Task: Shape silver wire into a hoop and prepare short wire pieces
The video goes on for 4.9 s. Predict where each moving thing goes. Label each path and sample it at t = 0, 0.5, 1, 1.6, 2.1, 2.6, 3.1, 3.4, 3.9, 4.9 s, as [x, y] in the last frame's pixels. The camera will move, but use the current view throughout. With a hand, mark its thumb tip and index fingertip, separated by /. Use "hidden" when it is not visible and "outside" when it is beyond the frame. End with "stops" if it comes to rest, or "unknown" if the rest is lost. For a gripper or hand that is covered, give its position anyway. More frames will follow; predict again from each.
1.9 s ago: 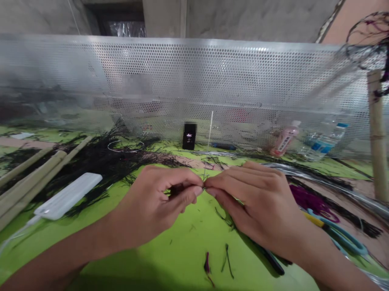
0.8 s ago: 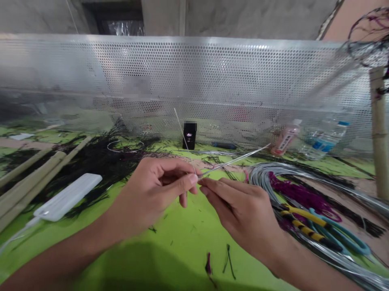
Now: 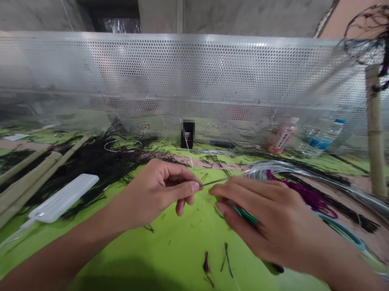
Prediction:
thin twisted silver wire: [203, 185] [202, 190] [201, 186] [210, 193] [200, 179] [201, 180] [204, 187] [202, 184] [200, 191] [208, 190]
left hand: [201, 188]/[198, 201] [202, 192]/[200, 203] [198, 189]/[194, 204] [207, 193]/[202, 199] [197, 177]/[196, 184] [197, 183]/[199, 187] [200, 185]/[202, 189] [197, 181]/[198, 189] [198, 190]/[195, 200] [202, 194]/[208, 197]
right hand: [220, 203]/[220, 213] [209, 197]/[207, 205] [199, 188]/[201, 196] [200, 186]/[210, 194] [212, 178]/[206, 174] [209, 181]/[203, 178] [211, 184]/[206, 193] [215, 184]/[207, 188] [208, 194]/[205, 199] [210, 188]/[215, 203]

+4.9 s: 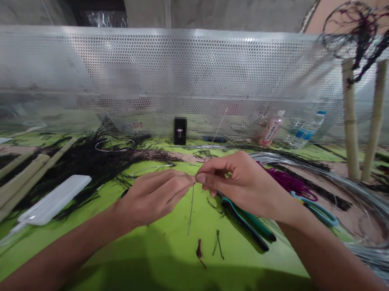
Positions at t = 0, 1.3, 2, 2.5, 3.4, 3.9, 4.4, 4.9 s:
left hand: [189, 185]/[194, 187] [192, 192]/[183, 207] [189, 184]/[185, 196] [185, 185]/[180, 195] [185, 184]/[185, 195] [185, 184]/[189, 193] [189, 184]/[189, 192] [186, 183]/[186, 192]
right hand: [196, 179]/[201, 192] [197, 187]/[199, 198] [200, 181]/[196, 182] [203, 186]/[191, 181] [197, 188]/[193, 186] [196, 184]/[197, 190] [192, 180]/[199, 191] [200, 182]/[197, 183]

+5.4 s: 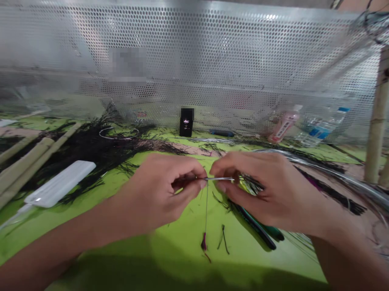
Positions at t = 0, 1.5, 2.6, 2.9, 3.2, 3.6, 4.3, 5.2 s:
thin twisted silver wire: [207, 179] [207, 177] [204, 173] [200, 177] [204, 173] [204, 169] [207, 173] [207, 172]
left hand: [201, 180]/[198, 191] [204, 177]/[196, 192] [203, 173]/[197, 186] [198, 174]/[194, 185] [203, 171]/[199, 181] [200, 171]/[193, 182] [195, 175]/[200, 173] [195, 169]/[198, 166]
right hand: [219, 180]/[215, 185] [216, 184]/[210, 180] [211, 176]/[207, 177] [209, 185]/[207, 178] [208, 168]/[209, 177] [209, 164]/[209, 174] [212, 173]/[209, 178] [213, 164]/[211, 172]

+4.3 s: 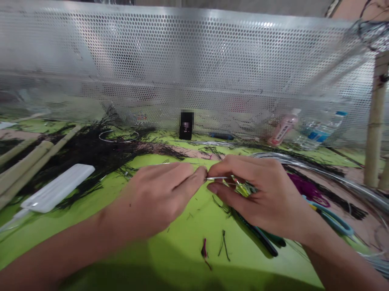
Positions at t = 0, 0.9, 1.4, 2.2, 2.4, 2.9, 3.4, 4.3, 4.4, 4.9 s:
thin twisted silver wire: [207, 178] [208, 177] [206, 174] [204, 174] [203, 174] [203, 179] [202, 171] [204, 179] [204, 173] [203, 177]
left hand: [196, 180]/[201, 178] [196, 174]/[198, 171] [194, 172]/[200, 174] [192, 170]/[200, 168] [189, 172]/[200, 165] [193, 174]/[197, 175] [192, 168]/[197, 161] [192, 174]/[201, 171] [191, 173]/[200, 168] [194, 175]/[200, 170]
right hand: [213, 179]/[210, 183] [213, 170]/[212, 177] [214, 179]/[209, 178] [210, 175]/[205, 180] [206, 181]/[206, 179] [204, 178]/[208, 189] [212, 172]/[210, 169] [208, 177]/[206, 186] [210, 175]/[205, 178] [206, 178]/[208, 185]

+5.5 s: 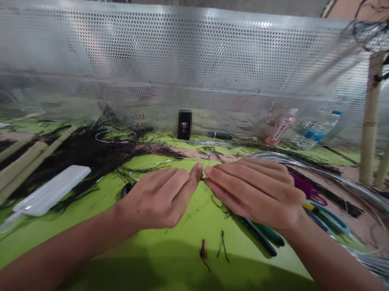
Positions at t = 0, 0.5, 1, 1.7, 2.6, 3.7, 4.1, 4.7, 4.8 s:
left hand: [193, 176]/[196, 176] [191, 174]/[198, 173] [188, 172]/[196, 164] [189, 174]/[197, 167] [191, 176]/[198, 174] stops
right hand: [208, 178]/[206, 181] [208, 175]/[207, 183] [211, 179]/[206, 179] [204, 176]/[208, 184] [214, 192]/[208, 184] [206, 180]/[210, 188] [214, 175]/[212, 178] [213, 183]/[205, 181] [210, 184]/[205, 182]

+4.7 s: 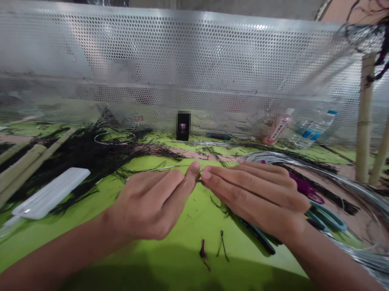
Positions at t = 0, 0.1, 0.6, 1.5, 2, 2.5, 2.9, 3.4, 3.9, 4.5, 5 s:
thin twisted silver wire: [200, 178] [200, 179] [200, 178] [201, 179] [203, 181] [202, 177] [206, 175] [199, 186] [202, 181] [200, 177] [196, 182]
left hand: [191, 179]/[194, 174] [192, 181]/[195, 174] [190, 174]/[197, 172] [194, 177]/[197, 174] [192, 177]/[202, 177] [198, 182]/[209, 180] [200, 180]/[213, 177] [202, 187]/[201, 199] unknown
right hand: [211, 184]/[203, 181] [208, 185]/[203, 182] [213, 183]/[206, 180] [209, 187]/[205, 185] [204, 180]/[208, 193] [207, 175]/[206, 180] [209, 173]/[208, 180] [204, 181]/[204, 189] [209, 180]/[207, 189] [209, 176]/[205, 184] [204, 179]/[203, 188]

